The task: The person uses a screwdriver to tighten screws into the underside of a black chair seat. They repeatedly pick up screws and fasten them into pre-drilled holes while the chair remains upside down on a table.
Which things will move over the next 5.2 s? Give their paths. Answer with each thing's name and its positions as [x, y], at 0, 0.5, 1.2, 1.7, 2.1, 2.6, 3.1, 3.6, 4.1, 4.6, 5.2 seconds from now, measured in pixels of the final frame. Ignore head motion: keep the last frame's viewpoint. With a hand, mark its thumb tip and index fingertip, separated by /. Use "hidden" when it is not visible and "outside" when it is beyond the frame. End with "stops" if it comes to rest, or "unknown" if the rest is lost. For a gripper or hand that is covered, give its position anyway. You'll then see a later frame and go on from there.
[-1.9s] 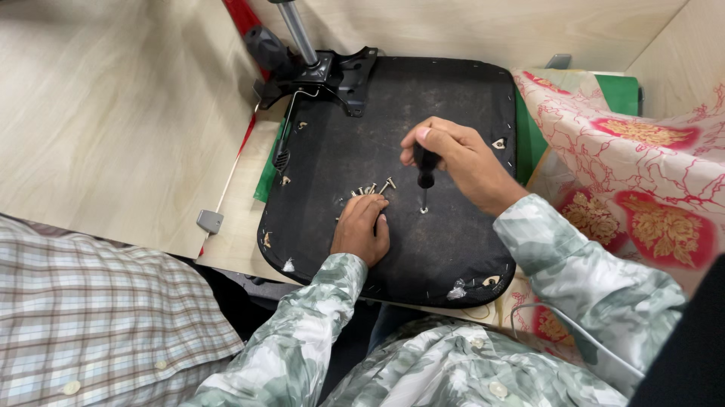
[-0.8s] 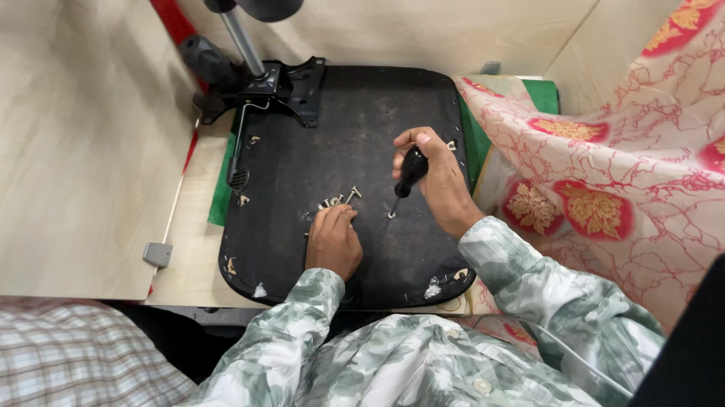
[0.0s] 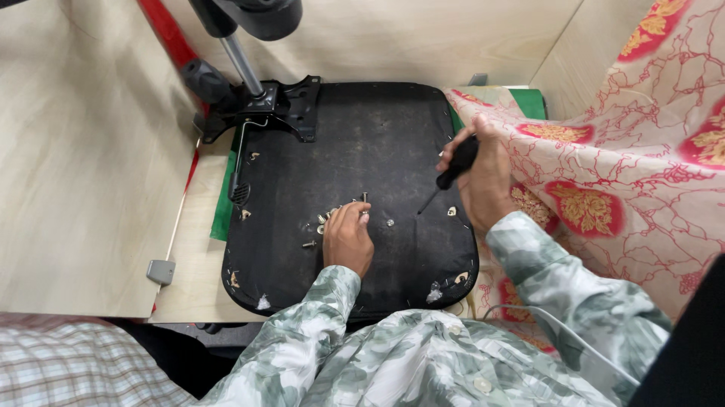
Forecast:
black-handled screwdriver: [451, 173] [491, 184] [480, 178] [479, 176] [482, 179] [476, 174] [470, 176] [470, 176] [468, 182] stops
silver screw: [364, 217] [426, 203] [446, 211] [451, 213] [448, 215] stops
left hand: [364, 216]/[367, 207] [425, 201]/[426, 194] [447, 212]/[446, 207] [452, 219]/[447, 210] [454, 223]/[450, 209] [446, 213]/[447, 202] [451, 218]/[448, 211] [446, 212]/[448, 205] [447, 215]/[443, 208] stops
right hand: [487, 118]/[461, 143] [541, 129]/[509, 154] [516, 129]/[490, 148] [521, 131]/[486, 143] [525, 137]/[501, 146] [518, 131]/[490, 143] [502, 130]/[471, 146] [500, 135]/[478, 144] [475, 146]/[485, 149] [487, 141]/[468, 151] [470, 141]/[467, 152]

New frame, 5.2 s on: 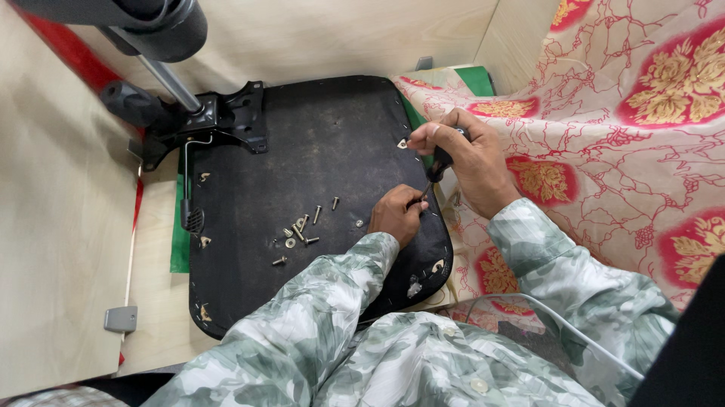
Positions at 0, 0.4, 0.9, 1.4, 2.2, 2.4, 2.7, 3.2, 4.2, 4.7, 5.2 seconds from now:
right hand: [435, 125]/[433, 137] [453, 117]/[429, 126] [436, 130]/[420, 126] [442, 108]/[421, 122] [440, 133]/[423, 142] [437, 122]/[424, 140] [451, 124]/[429, 133] [445, 139]/[423, 130] [423, 144]/[429, 138] [436, 135]/[442, 141] [460, 120]/[431, 135]

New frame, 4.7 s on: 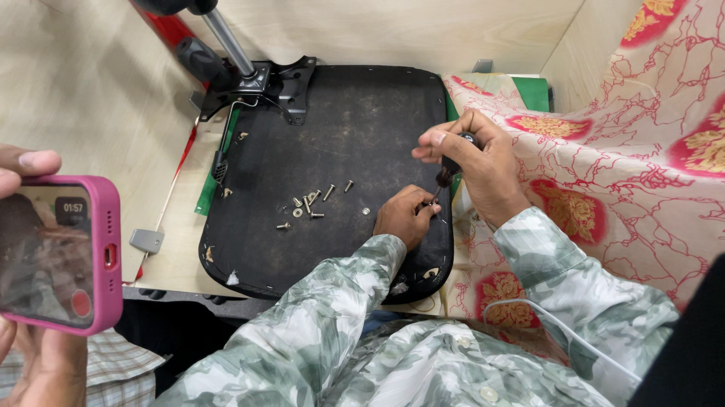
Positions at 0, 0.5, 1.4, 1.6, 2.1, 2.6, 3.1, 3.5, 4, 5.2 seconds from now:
black-handled screwdriver: [445, 174] [448, 170] [445, 171] [448, 168] [441, 177] [443, 169] [425, 174] [436, 174] [437, 161] [443, 167]
right hand: [441, 134]/[447, 142] [469, 123]/[438, 135] [454, 113]/[439, 136] [475, 117]/[445, 126] [433, 151]/[430, 137] [447, 116]/[434, 144] [424, 142]/[426, 142] [441, 135]/[421, 134] [469, 111]/[441, 120] [474, 121]/[450, 135]

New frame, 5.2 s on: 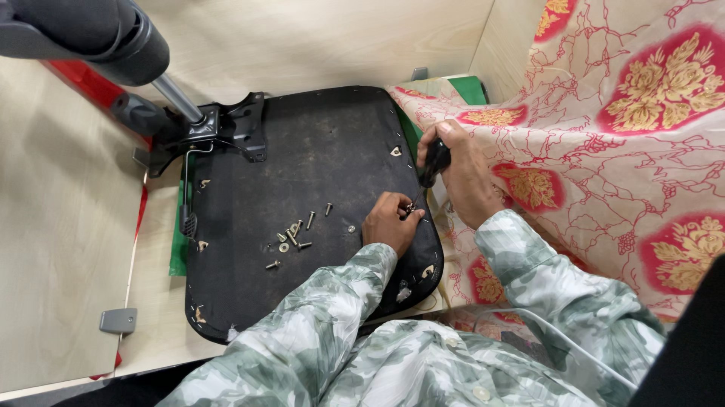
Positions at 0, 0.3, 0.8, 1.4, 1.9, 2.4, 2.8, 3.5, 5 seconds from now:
right hand: [448, 128]/[429, 144] [442, 131]/[432, 141] [432, 138]/[422, 146] [426, 136]/[421, 154] [437, 134]/[420, 148] [427, 142]/[415, 145] [434, 121]/[422, 149] [415, 136]/[416, 141] [419, 139]/[412, 147]

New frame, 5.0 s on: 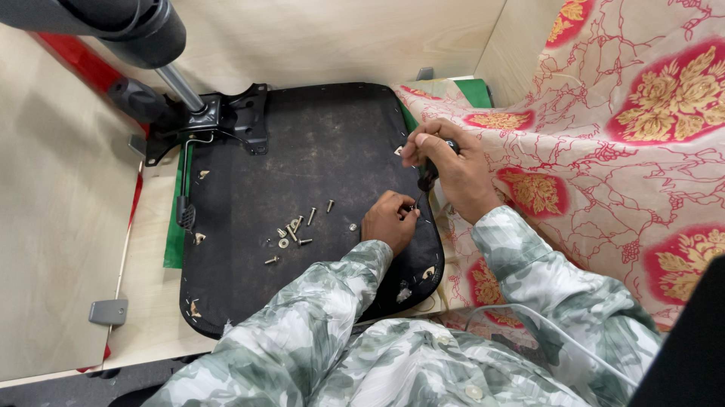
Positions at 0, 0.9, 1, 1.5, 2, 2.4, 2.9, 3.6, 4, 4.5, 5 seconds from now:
black-handled screwdriver: [427, 177] [422, 174] [425, 175] [434, 170] [434, 179] [436, 178] [424, 182] [437, 177] [436, 176] [442, 180] [432, 185]
right hand: [425, 137]/[417, 145] [415, 138]/[415, 150] [416, 140]/[423, 149] [435, 108]/[425, 144] [432, 139]/[435, 149] [430, 129]/[425, 152] [418, 145]/[412, 154] [432, 122]/[431, 151] [439, 136]/[429, 148] [434, 136]/[431, 160] [434, 147]/[422, 167]

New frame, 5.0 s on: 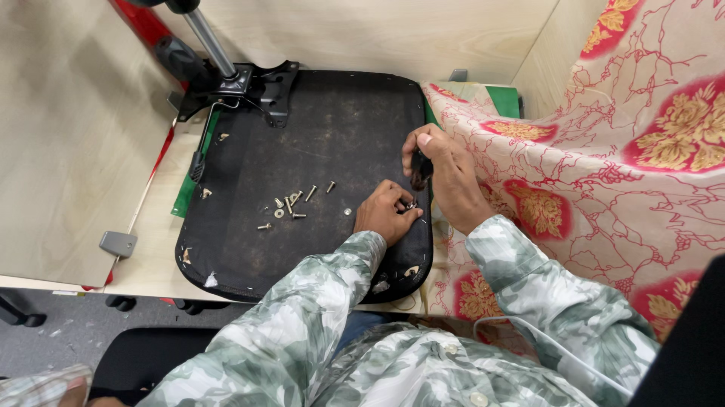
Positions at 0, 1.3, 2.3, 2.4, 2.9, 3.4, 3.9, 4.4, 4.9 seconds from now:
right hand: [427, 136]/[413, 157] [433, 119]/[409, 132] [436, 124]/[418, 146] [437, 129]/[412, 138] [414, 139]/[429, 147] [420, 118]/[412, 143] [414, 136]/[425, 147] [416, 115]/[414, 147] [406, 141]/[402, 147]

